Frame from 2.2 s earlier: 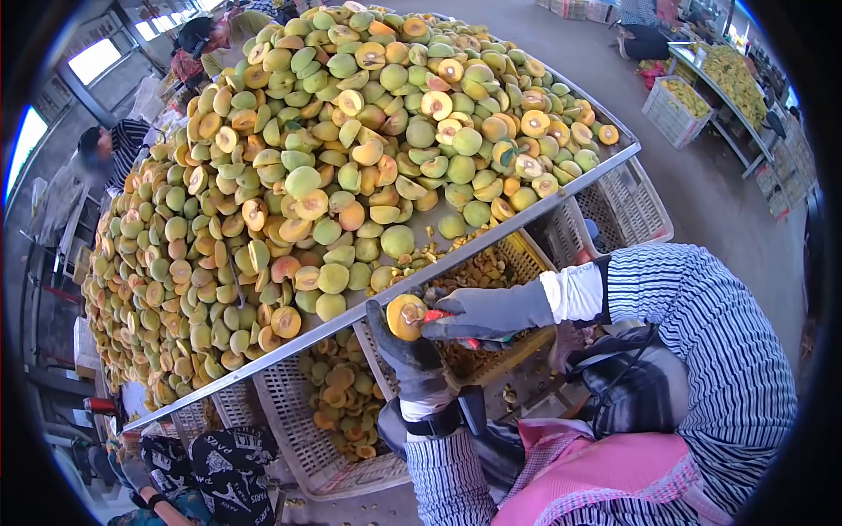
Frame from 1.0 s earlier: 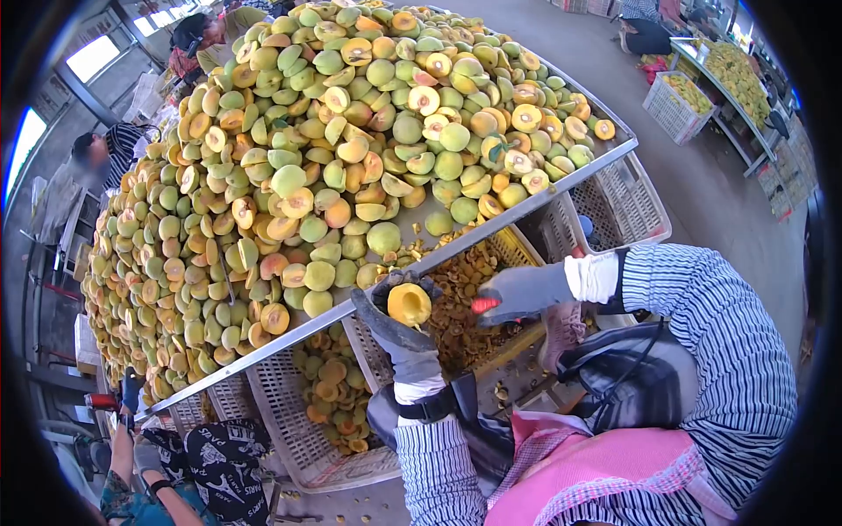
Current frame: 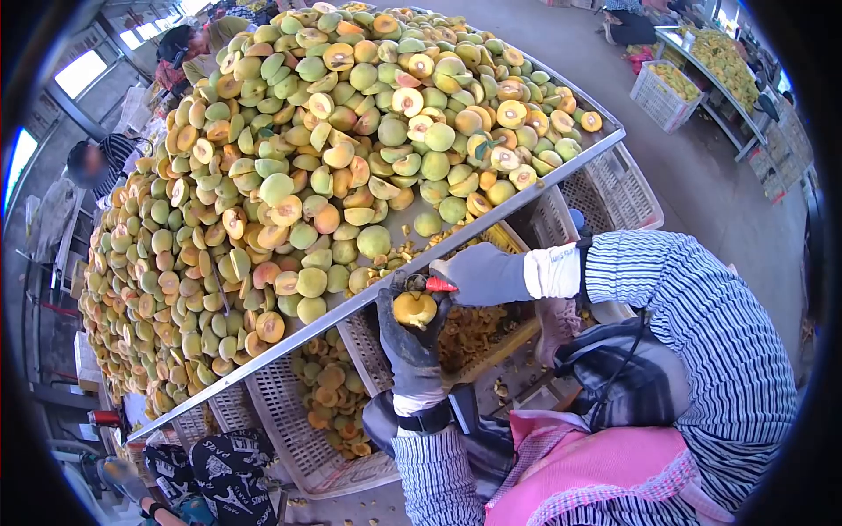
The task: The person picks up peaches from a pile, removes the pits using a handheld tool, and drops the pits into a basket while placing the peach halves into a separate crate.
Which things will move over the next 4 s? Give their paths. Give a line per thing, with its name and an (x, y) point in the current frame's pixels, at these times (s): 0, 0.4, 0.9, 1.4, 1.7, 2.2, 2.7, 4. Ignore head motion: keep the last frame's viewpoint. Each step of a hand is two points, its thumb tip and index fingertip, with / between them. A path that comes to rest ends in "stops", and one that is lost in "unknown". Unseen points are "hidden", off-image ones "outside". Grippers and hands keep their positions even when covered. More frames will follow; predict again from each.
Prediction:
red-handled pitting tool: (437, 284) (430, 278) (428, 260) (427, 279) (423, 281) (404, 232) (371, 224) (407, 302)
peach half: (414, 309) (402, 304) (397, 296) (402, 299) (407, 305) (321, 348) hidden hidden
peach half: (374, 242) (374, 242) (374, 242) (374, 242) (374, 242) (374, 242) (375, 238) (375, 307)
left hand: (389, 293)/(407, 277) (381, 299)/(378, 280) (392, 294)/(387, 279) (397, 300)/(387, 275) (404, 306)/(389, 279) (329, 351)/(292, 349) (362, 319)/(342, 302) (382, 299)/(361, 287)
right hand: (452, 296)/(445, 276) (429, 304)/(429, 287) (432, 285)/(425, 250) (435, 288)/(429, 265) (442, 286)/(433, 261) (410, 252)/(408, 228) (376, 253)/(376, 220) (407, 320)/(411, 285)

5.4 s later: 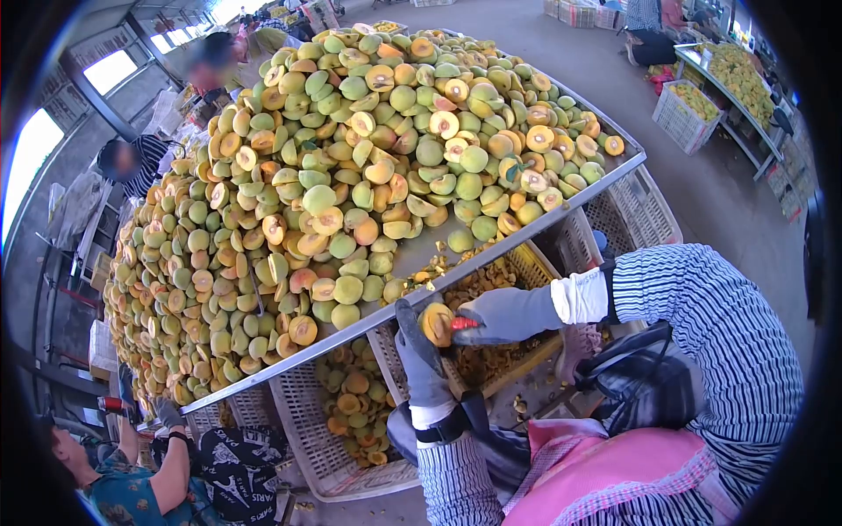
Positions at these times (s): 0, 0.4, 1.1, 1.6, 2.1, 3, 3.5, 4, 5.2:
red-handled pitting tool: (462, 323) (464, 326) (478, 330) (497, 323) (487, 316) (478, 305) (478, 229) (443, 226) (475, 336)
peach half: (437, 325) (431, 321) (440, 310) (455, 310) (459, 309) (455, 321) (367, 353) hidden hidden
peach half: (460, 241) (460, 241) (460, 241) (460, 241) (460, 241) (460, 241) (460, 241) (429, 246) (430, 326)
left hand: (423, 308)/(422, 301) (412, 311)/(409, 301) (420, 301)/(424, 293) (447, 298)/(423, 285) (443, 294)/(429, 278) (427, 311)/(432, 299) (354, 351)/(327, 349) (418, 295)/(412, 278) (408, 312)/(426, 300)
right hand: (459, 344)/(477, 324) (450, 335)/(484, 346) (452, 323)/(484, 344) (471, 316)/(491, 347) (486, 330)/(502, 318) (485, 314)/(488, 293) (481, 251)/(478, 220) (436, 253)/(438, 245) (449, 330)/(479, 344)

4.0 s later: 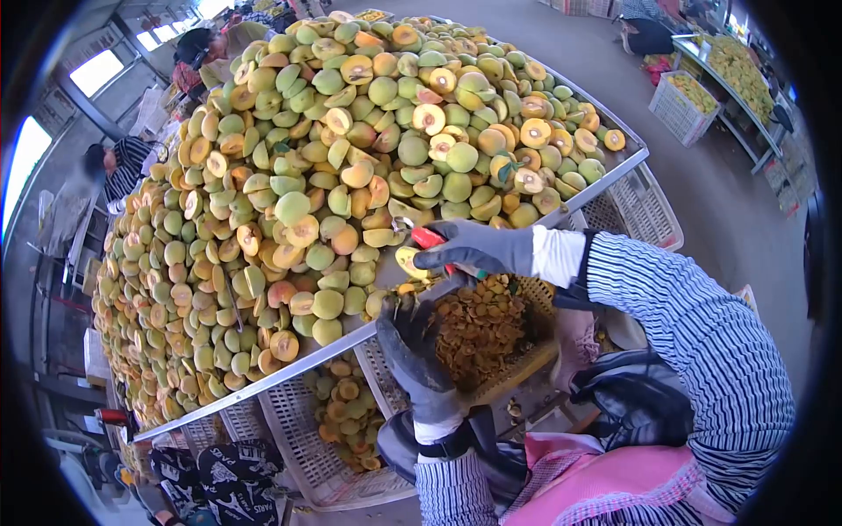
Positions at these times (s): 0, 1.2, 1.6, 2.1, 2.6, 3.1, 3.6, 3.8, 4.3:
red-handled pitting tool: (426, 238) (463, 365) (484, 321) (392, 214) (407, 337) (416, 356) (437, 357) (461, 367) (462, 345)
peach half: (412, 262) (412, 356) (424, 335) hidden hidden hidden hidden hidden hidden
peach half: (421, 220) (421, 220) (421, 220) (405, 280) (389, 336) (393, 350) (408, 344) (414, 353) (433, 338)
left hand: (399, 320)/(394, 297) (387, 342)/(408, 325) (386, 320)/(427, 311) (347, 347)/(335, 332) (375, 344)/(362, 324) (380, 354)/(369, 336) (408, 341)/(392, 331) (411, 346)/(386, 328) (430, 324)/(419, 308)
right hand: (419, 271)/(421, 259) (434, 361)/(468, 373) (488, 338)/(492, 316) (404, 226)/(400, 195) (401, 364)/(399, 326) (407, 377)/(431, 371) (422, 369)/(450, 380) (432, 353)/(454, 386) (467, 365)/(480, 342)

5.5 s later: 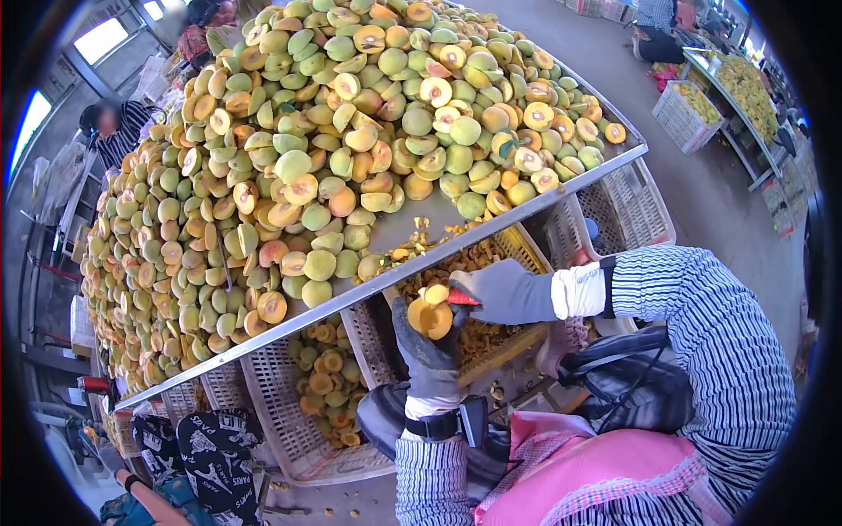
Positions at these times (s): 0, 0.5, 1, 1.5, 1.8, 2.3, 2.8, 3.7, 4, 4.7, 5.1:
red-handled pitting tool: (460, 297) (458, 295) (454, 306) (467, 340) (461, 134) (448, 197) (461, 300) (443, 316) (440, 330) (476, 322) (444, 285)
peach half: (429, 317) (435, 318) (430, 314) (370, 326) hidden hidden hidden hidden hidden hidden hidden
peach half: (464, 130) (464, 130) (464, 130) (464, 130) (457, 153) (440, 205) (398, 303) (410, 310) (397, 317) (407, 304) (415, 305)
left hand: (437, 305)/(421, 286) (431, 309)/(429, 294) (401, 307)/(411, 292) (331, 335)/(335, 313) (319, 349)/(287, 338) (411, 284)/(397, 255) (394, 295)/(383, 277) (397, 300)/(392, 278) (371, 310)/(383, 288) (364, 287)/(402, 280) (374, 295)/(387, 275)
right hand: (468, 306)/(458, 282) (476, 300)/(471, 280) (457, 329)/(448, 302) (472, 355)/(470, 324) (473, 147)/(465, 128) (446, 226)/(448, 185) (461, 320)/(466, 293) (433, 332)/(459, 337) (420, 331)/(459, 347) (481, 332)/(485, 308) (455, 300)/(451, 271)

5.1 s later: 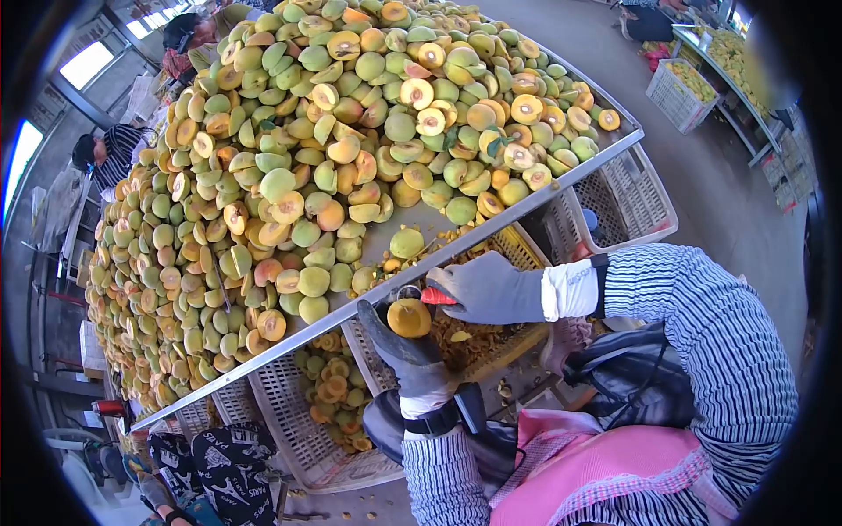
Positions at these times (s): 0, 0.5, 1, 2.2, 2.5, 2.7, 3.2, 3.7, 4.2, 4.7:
red-handled pitting tool: (437, 296) (436, 302) (398, 237) (422, 332) (428, 340) (449, 350) (471, 352) (460, 336) (444, 293) (441, 289)
peach half: (407, 243) (407, 243) (398, 248) (391, 331) (394, 335) (406, 329) (425, 335) (425, 326) (415, 317) (423, 325)
left hand: (366, 311)/(379, 289) (385, 317)/(383, 293) (308, 352)/(282, 345) (388, 325)/(353, 311) (376, 332)/(371, 311) (355, 319)/(393, 309) (388, 317)/(426, 311) (385, 309)/(391, 287) (370, 305)/(388, 291) (401, 311)/(394, 288)
right hand: (448, 310)/(442, 281) (450, 313)/(447, 290) (410, 253)/(403, 222) (415, 356)/(427, 328) (417, 358)/(458, 360) (421, 346)/(460, 362) (442, 339)/(462, 377) (460, 359)/(468, 339) (454, 312)/(450, 282) (455, 303)/(450, 275)

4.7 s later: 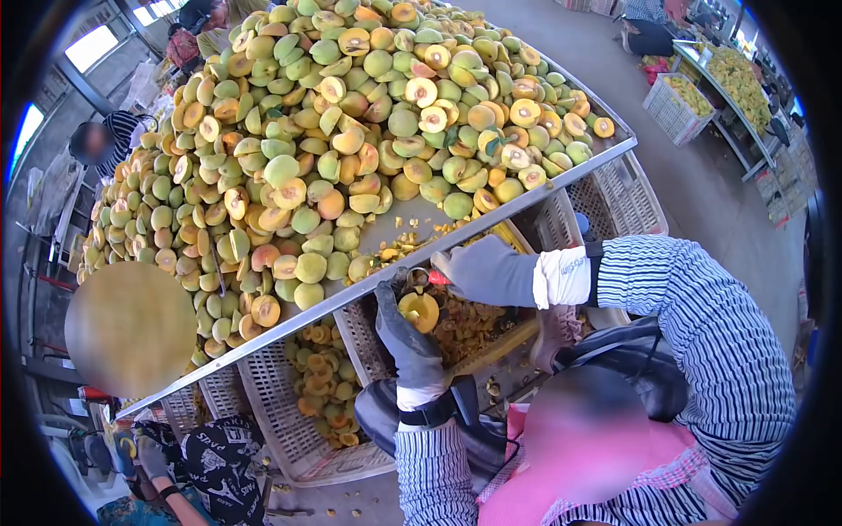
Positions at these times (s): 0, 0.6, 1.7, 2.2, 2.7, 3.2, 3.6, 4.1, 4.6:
red-handled pitting tool: (437, 277) (422, 306) (395, 376) (386, 393) (458, 335) (479, 135) (468, 166) (417, 261) (432, 281)
peach half: (418, 312) hidden hidden (361, 388) (292, 432) hidden hidden hidden hidden
peach half: hidden hidden hidden hidden hidden hidden (447, 189) (382, 293) (405, 293)
left hand: (398, 296)/(391, 276) (389, 287)/(404, 276) (372, 344)/(340, 327) (354, 382)/(349, 361) (250, 442)/(239, 435) (398, 321)/(379, 290) (429, 274)/(410, 248) (387, 291)/(358, 270) (424, 291)/(394, 267)
right hand: (450, 291)/(447, 265) (429, 333)/(415, 304) (401, 391)/(384, 366) (403, 417)/(381, 387) (470, 352)/(467, 330) (487, 154)/(489, 132) (454, 170)/(456, 191) (411, 290)/(410, 255) (441, 287)/(430, 263)

